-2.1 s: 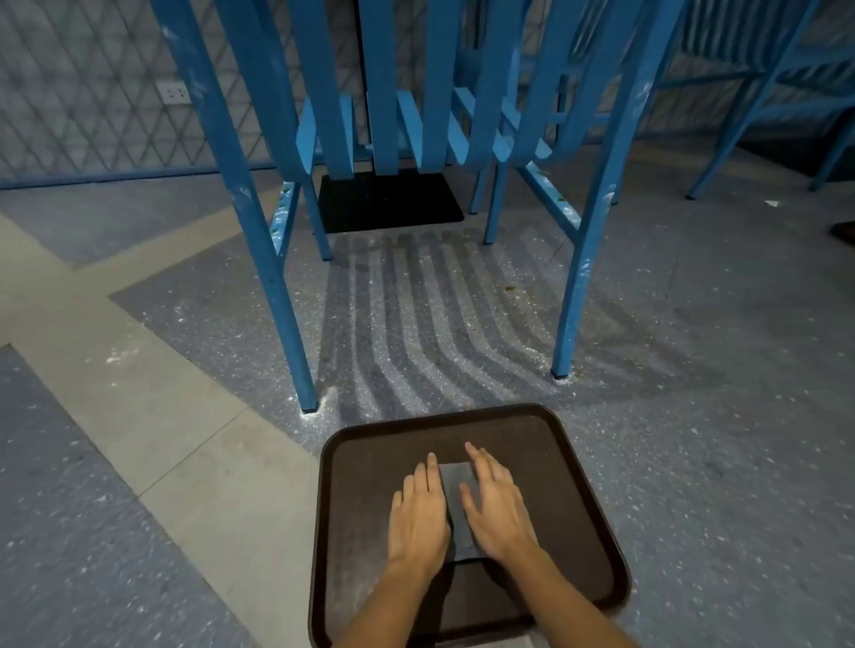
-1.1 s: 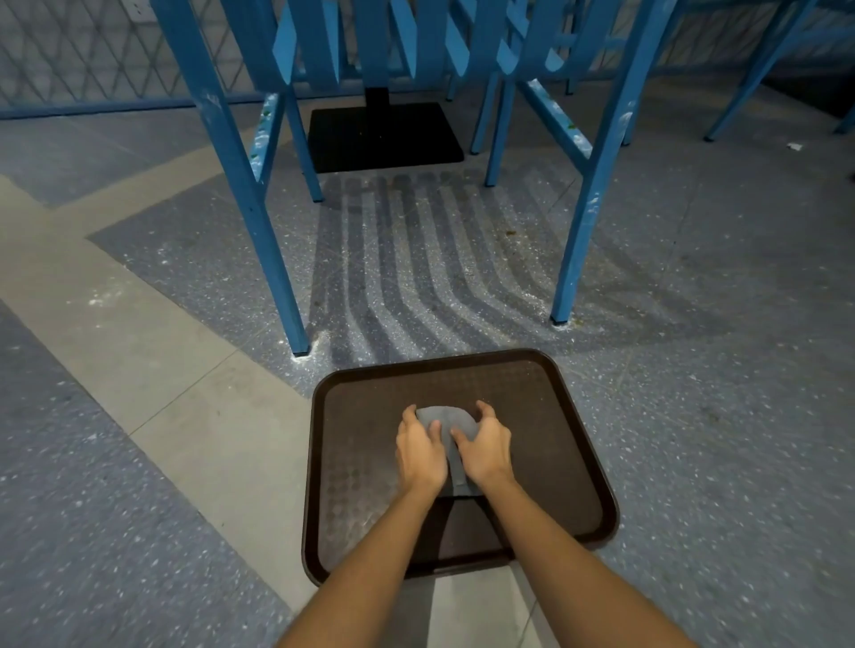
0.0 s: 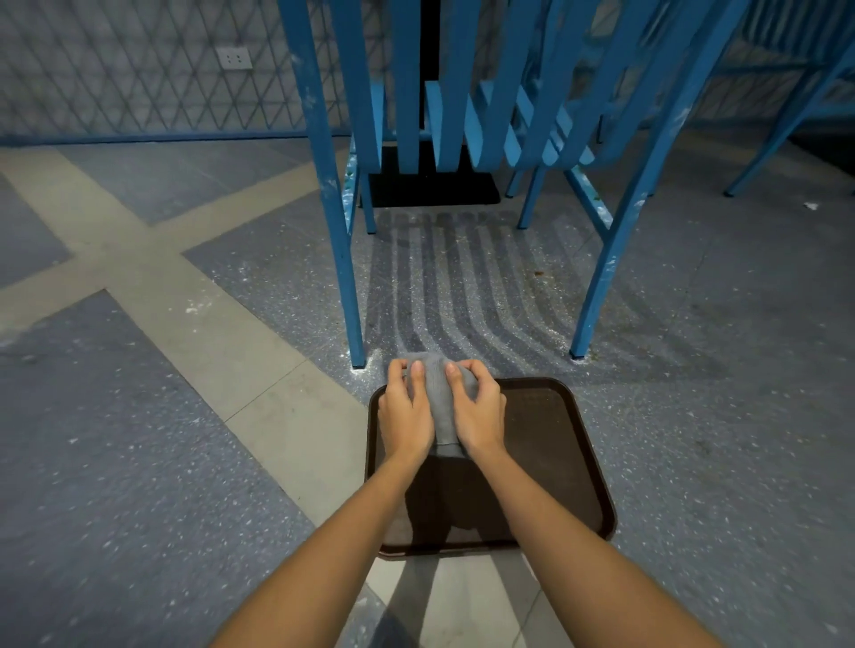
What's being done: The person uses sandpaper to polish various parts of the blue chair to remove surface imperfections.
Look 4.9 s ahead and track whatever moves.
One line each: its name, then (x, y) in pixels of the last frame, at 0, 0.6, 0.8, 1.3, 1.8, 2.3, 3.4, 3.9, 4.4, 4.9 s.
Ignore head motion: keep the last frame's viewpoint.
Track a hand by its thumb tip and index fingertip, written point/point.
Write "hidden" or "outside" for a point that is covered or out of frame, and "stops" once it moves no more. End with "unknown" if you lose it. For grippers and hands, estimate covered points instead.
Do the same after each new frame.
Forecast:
grey folded cloth: (440, 401) (400, 190) outside hidden hidden hidden outside outside (267, 77) (328, 144)
left hand: (415, 361)/(422, 369) (341, 115)/(358, 130) outside unknown
right hand: (452, 362)/(449, 377) (421, 125)/(444, 179) outside unknown

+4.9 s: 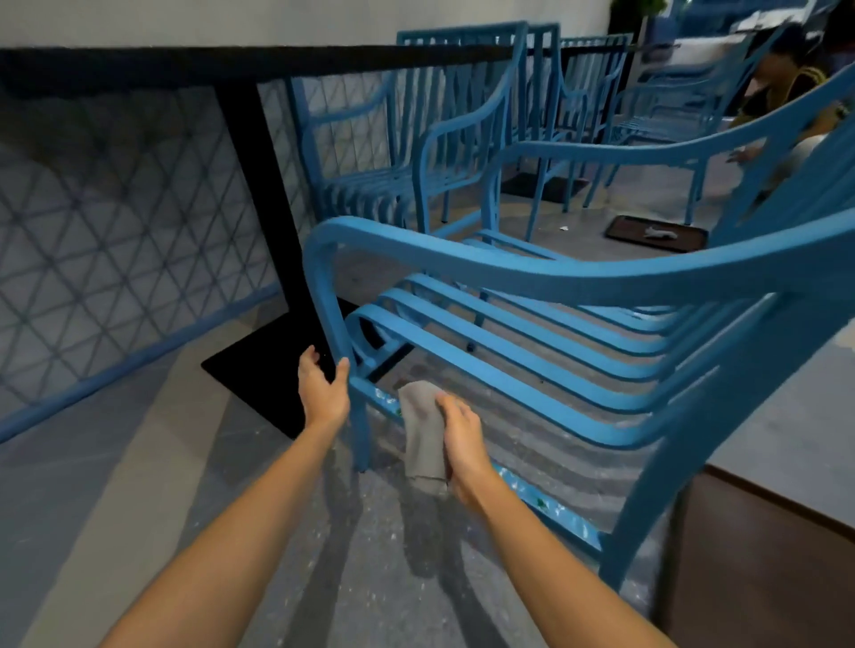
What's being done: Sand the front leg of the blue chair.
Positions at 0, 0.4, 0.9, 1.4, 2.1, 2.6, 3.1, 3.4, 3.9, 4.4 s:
grey folded cloth: (425, 434) (412, 422) (390, 389) (366, 399) (397, 414) (419, 424) (433, 434) (452, 447) (391, 428) (412, 428)
left hand: (343, 357)/(311, 346) (360, 379)/(342, 361) (366, 410)/(361, 380) (349, 436)/(357, 384) (353, 432)/(360, 378) (340, 427)/(352, 376) (358, 431)/(362, 375) (389, 443)/(392, 391) (378, 421)/(399, 411) (426, 422)/(413, 409)
right hand: (436, 397)/(425, 396) (396, 394)/(400, 406) (383, 388)/(381, 384) (366, 395)/(369, 373) (388, 422)/(392, 387) (371, 406)/(376, 386) (385, 419)/(393, 384) (399, 427)/(407, 403) (393, 425)/(396, 410) (414, 457)/(437, 386)

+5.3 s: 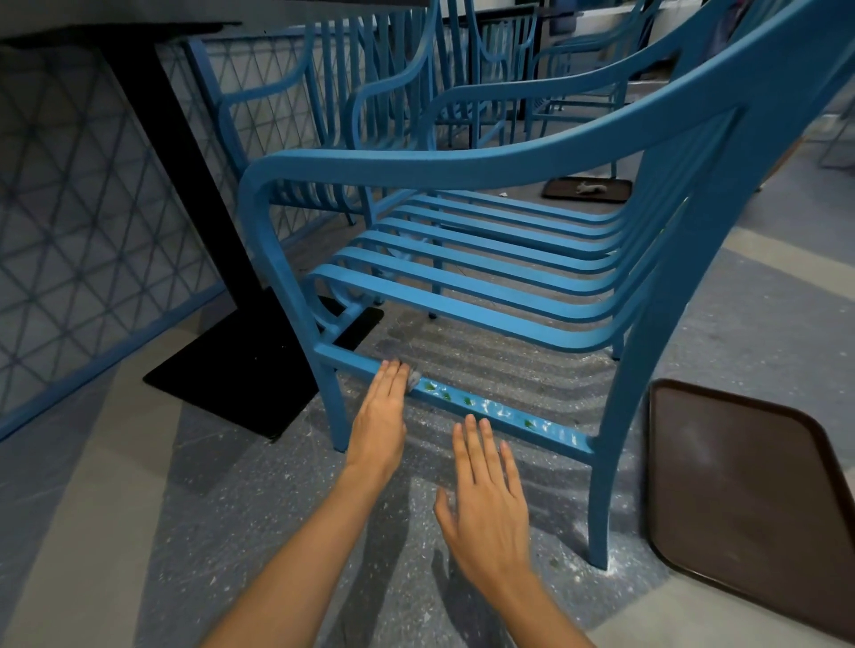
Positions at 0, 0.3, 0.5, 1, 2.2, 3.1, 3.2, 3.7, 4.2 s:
grey folded cloth: (409, 382) (416, 382) (418, 381) (448, 395) hidden hidden hidden (518, 446) hidden
left hand: (386, 399)/(398, 354) (395, 402)/(404, 358) (400, 403)/(404, 359) (434, 419)/(437, 374) (412, 371)/(407, 343) (409, 416)/(427, 360) (414, 415)/(427, 362) (407, 423)/(431, 364) (429, 425)/(439, 371)
right hand: (439, 496)/(464, 433) (453, 487)/(477, 425) (469, 488)/(494, 425) (467, 492)/(493, 430) (396, 418)/(425, 358) (425, 424)/(448, 371) (422, 414)/(449, 369) (467, 438)/(464, 385) (442, 411)/(453, 369)

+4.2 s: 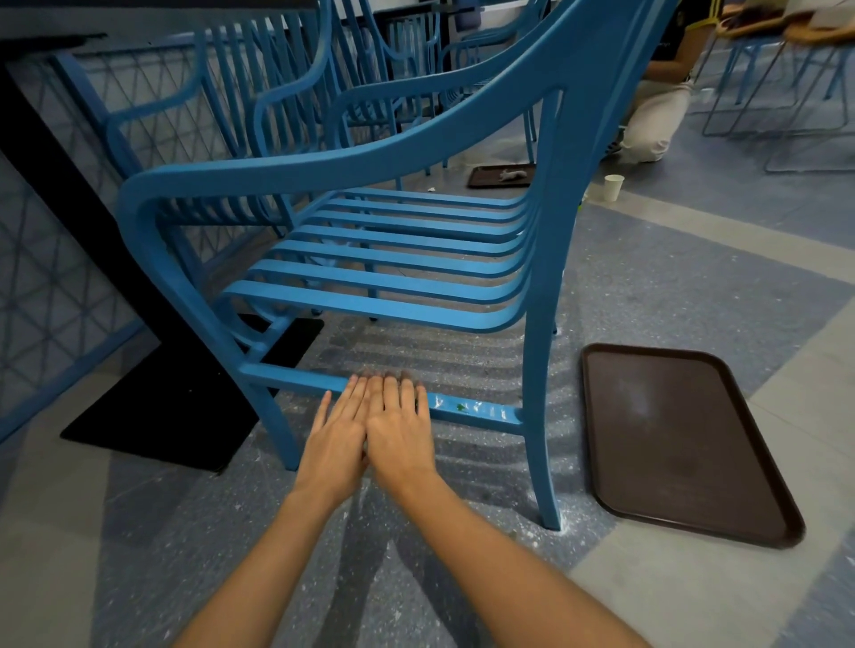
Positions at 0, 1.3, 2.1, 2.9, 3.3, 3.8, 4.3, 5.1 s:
left hand: (367, 425)/(368, 370) (409, 428)/(421, 371) (421, 429)/(435, 375) (421, 425)/(435, 372) (419, 427)/(434, 372) (421, 429)/(432, 372) (424, 431)/(434, 371) (420, 436)/(417, 370)
right hand: (376, 409)/(382, 366) (455, 450)/(450, 402) (475, 446)/(472, 399) (469, 429)/(468, 380) (479, 427)/(492, 387) (489, 436)/(500, 414) (510, 468)/(499, 417) (467, 415)/(462, 376)

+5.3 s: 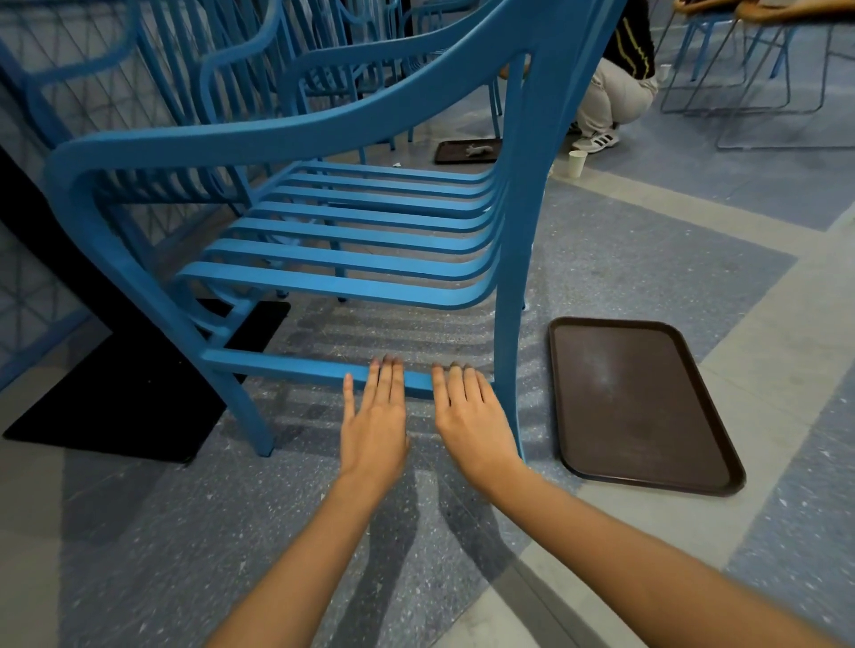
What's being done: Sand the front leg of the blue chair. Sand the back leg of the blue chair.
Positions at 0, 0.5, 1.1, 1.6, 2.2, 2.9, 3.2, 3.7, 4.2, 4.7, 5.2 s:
grey folded cloth: hidden hidden (499, 407) (507, 414) (515, 409) (545, 384) (611, 293) (651, 200) (647, 233) (605, 243) (612, 236)
left hand: (400, 420)/(390, 349) (393, 415)/(390, 349) (373, 415)/(368, 350) (369, 405)/(374, 345) (393, 403)/(377, 352) (464, 314)/(461, 308) (485, 260)/(491, 259) (557, 209)/(520, 186) (538, 241)/(510, 204) (537, 235)/(502, 200) (537, 248)/(533, 203)
right hand: (456, 400)/(450, 360) (462, 412)/(461, 362) (451, 409)/(445, 365) (459, 397)/(460, 354) (476, 404)/(454, 362) (544, 391)/(523, 369) (606, 292)/(588, 266) (642, 180)/(637, 176) (632, 214)/(635, 209) (601, 224)/(585, 221) (593, 225)/(609, 203)

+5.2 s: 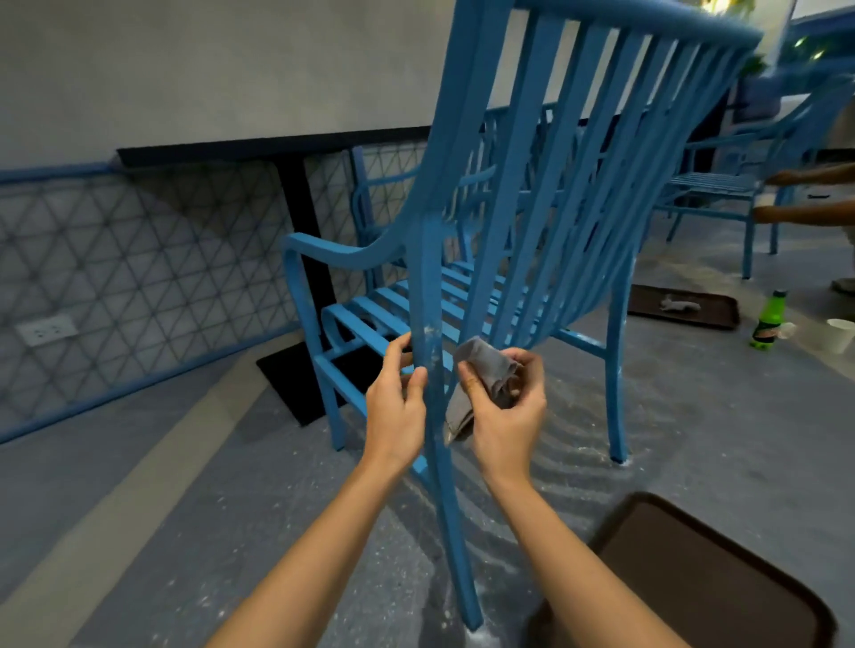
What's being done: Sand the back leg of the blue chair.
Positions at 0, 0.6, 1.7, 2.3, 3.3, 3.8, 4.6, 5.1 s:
grey folded cloth: (482, 381) (496, 390) (477, 430) (453, 406) (434, 357) (430, 339) (432, 339) (435, 376)
left hand: (423, 364)/(425, 332) (526, 404)/(485, 376) (425, 420)/(422, 413) (440, 387)/(412, 367) (442, 377)/(430, 346) (445, 353)/(431, 325) (444, 344)/(432, 319) (441, 380)/(431, 357)
right hand: (461, 365)/(494, 356) (469, 400)/(492, 370) (472, 402)/(478, 393) (483, 360)/(475, 369) (471, 307)/(468, 301) (490, 343)/(493, 320) (468, 339)/(426, 355) (469, 344)/(425, 366)

